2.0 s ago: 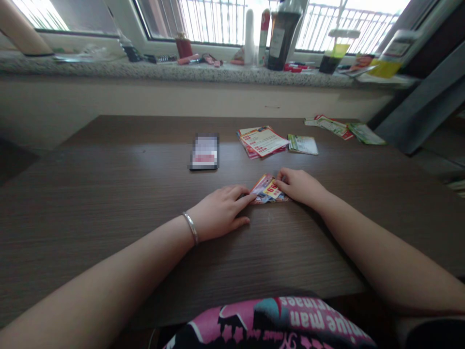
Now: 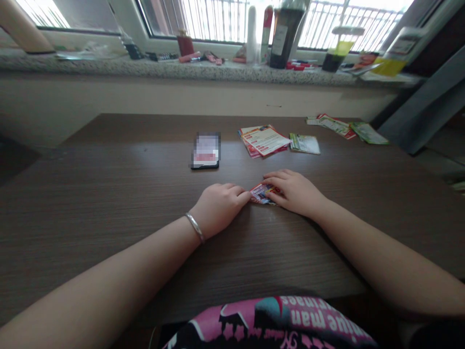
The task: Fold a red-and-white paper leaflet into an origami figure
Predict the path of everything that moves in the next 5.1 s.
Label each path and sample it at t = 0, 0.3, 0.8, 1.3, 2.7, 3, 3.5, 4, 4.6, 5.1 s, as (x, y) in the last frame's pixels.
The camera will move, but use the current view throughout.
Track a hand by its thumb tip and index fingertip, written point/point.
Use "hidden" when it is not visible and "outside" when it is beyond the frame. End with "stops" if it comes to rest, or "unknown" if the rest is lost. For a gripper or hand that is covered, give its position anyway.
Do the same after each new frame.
left hand: (243, 201)/(246, 199) (244, 201)/(251, 198) (244, 201)/(248, 199) (245, 203)/(257, 195) (247, 197)/(248, 180) (251, 195)/(252, 196) (248, 192)/(249, 194) (248, 191)/(247, 191) (247, 185)/(243, 179) (245, 181)/(241, 178)
right hand: (267, 193)/(262, 184) (266, 193)/(266, 187) (267, 199)/(266, 190) (270, 200)/(276, 184) (267, 186)/(265, 186) (266, 182)/(272, 189) (264, 187)/(269, 190) (268, 184)/(272, 188) (269, 184)/(269, 185) (271, 181)/(275, 181)

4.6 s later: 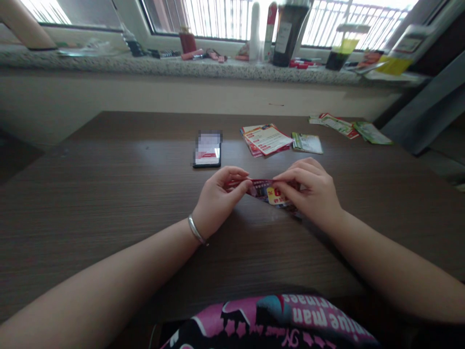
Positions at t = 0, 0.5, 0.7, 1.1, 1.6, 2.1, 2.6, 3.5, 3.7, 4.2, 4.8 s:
left hand: (253, 184)/(248, 178) (251, 179)/(246, 177) (250, 180)/(247, 178) (253, 183)/(248, 181) (261, 188)/(253, 186) (259, 188)/(253, 185) (249, 179)/(244, 180) (250, 181)/(240, 183) (250, 184)/(243, 182) (256, 191)/(253, 193) (254, 192)/(253, 188)
right hand: (275, 182)/(275, 184) (277, 180)/(280, 180) (277, 179)/(279, 179) (277, 177)/(277, 175) (264, 187)/(269, 187) (269, 184)/(272, 186) (278, 182)/(281, 180) (279, 175)/(282, 178) (278, 176)/(280, 178) (268, 185)/(271, 183) (268, 180)/(274, 184)

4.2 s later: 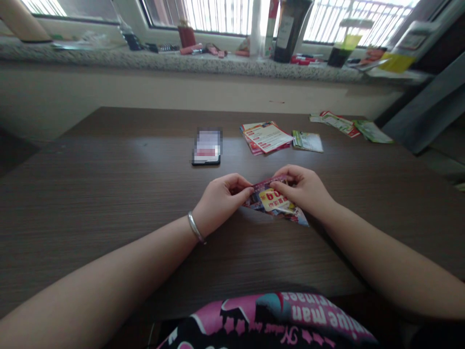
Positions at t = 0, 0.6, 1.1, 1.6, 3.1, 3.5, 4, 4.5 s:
colorful folded paper leaflet: (275, 200) (274, 197) (273, 194) (270, 196) (273, 190) (268, 189) stops
left hand: (257, 191)/(254, 193) (255, 191)/(254, 187) (251, 192)/(252, 190) (250, 194)/(248, 192) (250, 211)/(264, 197) (247, 213)/(263, 198) (248, 209)/(257, 197) (256, 208)/(259, 185)
right hand: (269, 184)/(272, 182) (269, 180)/(275, 183) (267, 179)/(268, 182) (264, 182)/(265, 182) (265, 179)/(268, 175) (272, 187)/(268, 183) (267, 199)/(258, 181) (268, 198)/(259, 181)

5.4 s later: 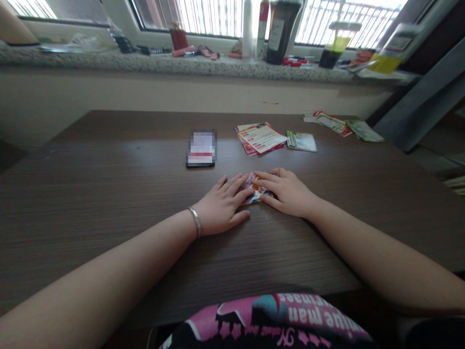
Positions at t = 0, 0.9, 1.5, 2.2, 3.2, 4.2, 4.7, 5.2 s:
left hand: (248, 214)/(254, 191) (248, 221)/(256, 202) (248, 221)/(256, 206) (247, 222)/(253, 207) (245, 223)/(251, 208) (247, 214)/(255, 204) (248, 210)/(259, 198) (237, 210)/(245, 199)
right hand: (259, 197)/(251, 180) (264, 204)/(261, 204) (270, 204)/(263, 206) (283, 201)/(277, 204) (306, 197)/(302, 201) (269, 203)/(263, 204) (265, 202)/(258, 197) (267, 202)/(260, 198)

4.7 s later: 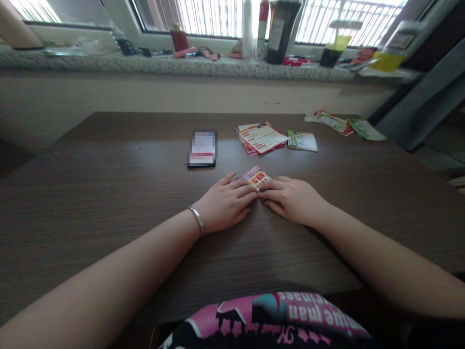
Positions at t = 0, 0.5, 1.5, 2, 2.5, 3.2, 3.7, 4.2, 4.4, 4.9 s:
left hand: (250, 209)/(260, 198) (238, 210)/(246, 198) (209, 197)/(214, 203) (234, 201)/(246, 189) (224, 196)/(237, 194) (224, 192)/(236, 192) (238, 197)/(250, 189) (234, 195)/(246, 190) (225, 192)/(240, 191) (222, 191)/(229, 196)
right hand: (266, 202)/(259, 197) (268, 202)/(261, 198) (271, 202)/(262, 199) (273, 195)/(264, 190) (279, 192)/(265, 187) (276, 192)/(266, 188) (265, 195)/(250, 188) (266, 194)/(254, 189) (274, 194)/(262, 188) (291, 185)/(286, 189)

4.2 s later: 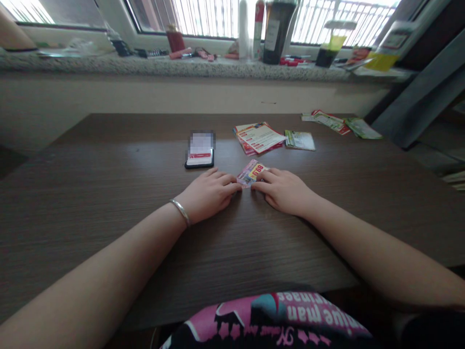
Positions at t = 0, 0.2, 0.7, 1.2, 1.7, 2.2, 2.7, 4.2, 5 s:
colorful folded paper leaflet: (254, 174) (254, 175) (258, 176) (258, 177) (253, 177) (250, 177) (249, 179) (249, 182) (245, 195)
left hand: (232, 195)/(243, 189) (222, 192)/(237, 190) (219, 190)/(226, 196) (220, 190)/(227, 196) (233, 200)/(239, 197) (244, 209)/(252, 197) (236, 207)/(247, 201) (226, 212)/(224, 217) (239, 209)/(239, 179)
right hand: (264, 193)/(251, 188) (272, 192)/(259, 187) (288, 183)/(283, 187) (304, 179)/(302, 186) (271, 190)/(261, 187) (264, 198)/(250, 187) (264, 202)/(253, 188) (269, 201)/(255, 189) (268, 211)/(254, 204)

